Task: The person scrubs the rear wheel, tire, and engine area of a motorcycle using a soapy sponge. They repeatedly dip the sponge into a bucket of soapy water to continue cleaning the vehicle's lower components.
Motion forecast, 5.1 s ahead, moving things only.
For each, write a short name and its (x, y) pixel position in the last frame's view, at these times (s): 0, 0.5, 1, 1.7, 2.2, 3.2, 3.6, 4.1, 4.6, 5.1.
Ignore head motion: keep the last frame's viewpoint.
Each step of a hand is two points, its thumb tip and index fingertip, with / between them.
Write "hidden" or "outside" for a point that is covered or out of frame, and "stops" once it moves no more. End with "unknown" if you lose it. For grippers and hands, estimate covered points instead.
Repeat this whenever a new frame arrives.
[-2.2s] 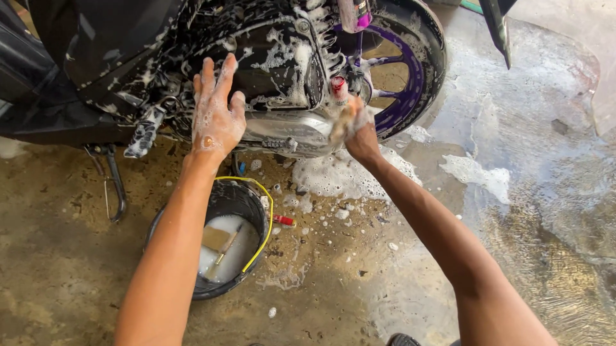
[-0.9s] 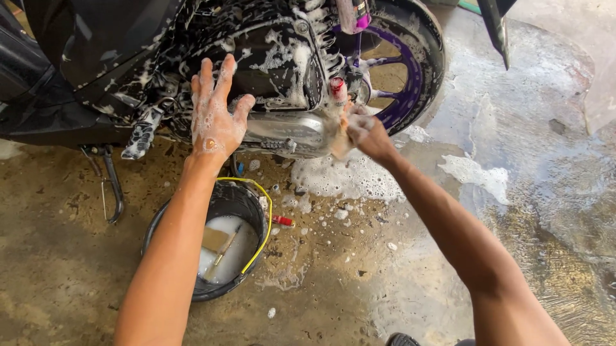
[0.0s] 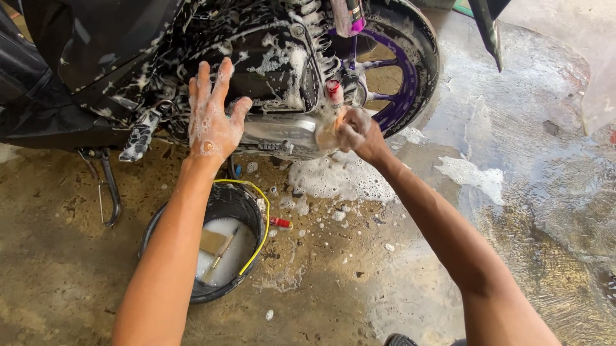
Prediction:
soapy orange sponge cloth: (337, 130) (358, 77) (346, 137) (348, 125) (338, 155) (311, 134) (337, 140) (347, 104) (348, 88) (353, 118)
right hand: (342, 129)/(343, 118) (358, 90)/(355, 71) (341, 145)/(348, 146) (343, 130)/(343, 137) (342, 146)/(334, 143) (315, 146)/(300, 136) (335, 145)/(327, 147) (354, 101)/(345, 101) (345, 101)/(345, 73) (346, 118)/(346, 126)

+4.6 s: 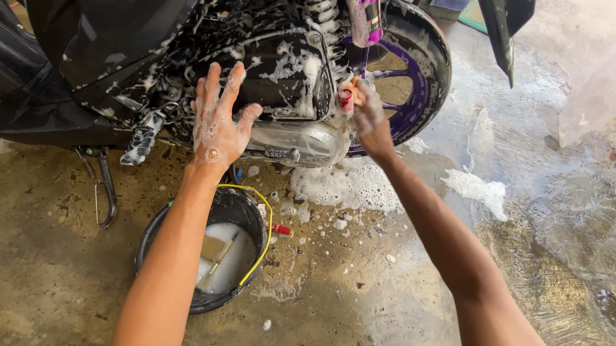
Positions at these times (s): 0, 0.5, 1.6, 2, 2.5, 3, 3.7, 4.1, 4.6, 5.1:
soapy orange sponge cloth: (357, 96) (360, 126) (361, 98) (355, 90) (342, 132) (348, 126) (343, 134) (335, 149) (310, 150) (332, 153)
left hand: (257, 105)/(240, 67) (259, 109)/(241, 69) (255, 108)/(238, 66) (278, 116)/(262, 72) (281, 115)/(265, 72) (282, 114)/(266, 71) (281, 111)/(266, 67) (281, 111)/(265, 69) (283, 113)/(267, 72) (278, 119)/(270, 75)
right hand: (354, 110)/(354, 81) (352, 126)/(351, 134) (354, 121)/(358, 122) (354, 99)/(359, 80) (339, 150)/(340, 154) (336, 130)/(340, 114) (331, 149)/(331, 143) (323, 155)/(328, 165) (308, 161)/(293, 148) (332, 171)/(323, 158)

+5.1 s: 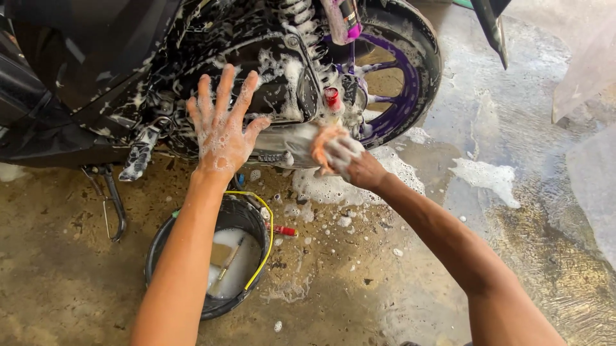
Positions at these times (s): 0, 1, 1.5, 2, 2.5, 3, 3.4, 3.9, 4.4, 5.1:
soapy orange sponge cloth: (330, 148) (364, 102) (341, 122) (364, 67) (345, 121) (343, 117) (344, 136) (343, 148) (348, 130) (328, 138)
right hand: (331, 166)/(322, 153) (368, 105)/(364, 107) (330, 135)/(335, 127) (365, 78)/(367, 54) (335, 133)/(341, 122) (335, 122)/(344, 104) (346, 135)/(345, 146) (346, 149)/(350, 152) (346, 132)/(343, 132) (315, 155)/(312, 142)

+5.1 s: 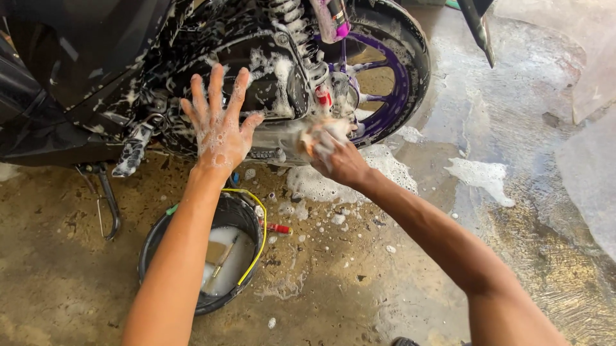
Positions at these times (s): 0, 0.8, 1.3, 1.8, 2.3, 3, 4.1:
soapy orange sponge cloth: (322, 138) (263, 144) (255, 139) (307, 135) (274, 78) (260, 86) (247, 65)
left hand: (257, 115)/(245, 74) (248, 120)/(239, 76) (223, 121)/(217, 73) (232, 125)/(212, 76) (233, 119)/(208, 74) (229, 112)/(211, 78) (219, 109)/(199, 86)
right hand: (310, 155)/(307, 142) (259, 150)/(267, 142) (251, 149)/(260, 143) (307, 136)/(311, 136) (286, 108)/(272, 86) (280, 105)/(249, 92) (242, 84)/(228, 54)

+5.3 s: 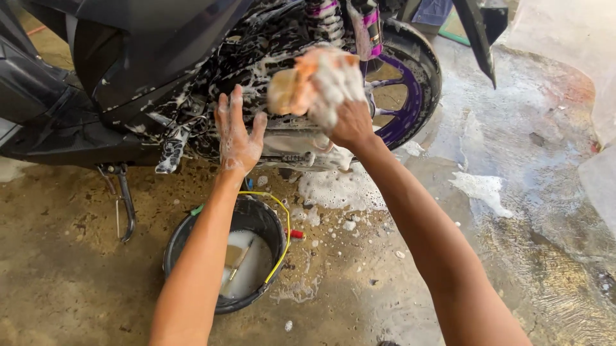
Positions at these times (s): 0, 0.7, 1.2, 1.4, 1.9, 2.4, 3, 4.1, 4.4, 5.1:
soapy orange sponge cloth: (313, 84) (290, 83) (347, 63) (347, 63) (324, 37) (284, 43) (287, 45) (300, 114) (305, 131) (310, 70)
left hand: (263, 117)/(240, 89) (239, 104)/(236, 85) (280, 128)/(261, 81) (289, 129)/(259, 78) (285, 122)/(269, 80) (284, 121)/(247, 82) (283, 122)/(252, 88) (265, 103)/(257, 80) (259, 101)/(256, 81) (266, 106)/(250, 81)
right hand: (306, 107)/(305, 79) (291, 103)/(292, 84) (332, 62)/(344, 52) (331, 66)/(335, 45) (325, 62)/(325, 32) (272, 62)/(284, 54) (264, 59)/(278, 51) (300, 136)/(292, 127) (307, 136)/(299, 131) (304, 96)/(296, 64)

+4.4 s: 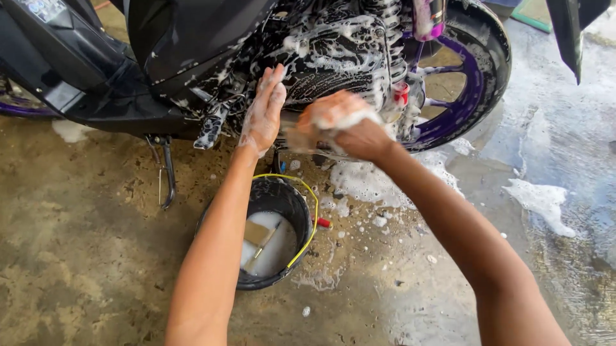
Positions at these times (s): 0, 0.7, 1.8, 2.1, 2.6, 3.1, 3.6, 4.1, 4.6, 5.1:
soapy orange sponge cloth: (327, 119) (338, 56) (381, 14) (388, 35) (396, 1) outside outside (429, 37) (383, 44) (372, 141)
left hand: (282, 84)/(282, 63) (289, 89)/(276, 63) (301, 101)/(279, 63) (301, 102)/(280, 66) (301, 103)/(280, 65) (303, 103)/(281, 65) (301, 104)/(280, 66) (305, 107)/(295, 68) (313, 98)/(296, 61) (312, 95)/(296, 59)
right hand: (328, 125)/(320, 119) (329, 83)/(324, 48) (377, 37)/(368, 15) (380, 53)/(378, 59) (392, 9)/outside outside/(419, 1) outside (409, 49)/(399, 43) (358, 64)/(352, 80) (366, 150)/(362, 135)

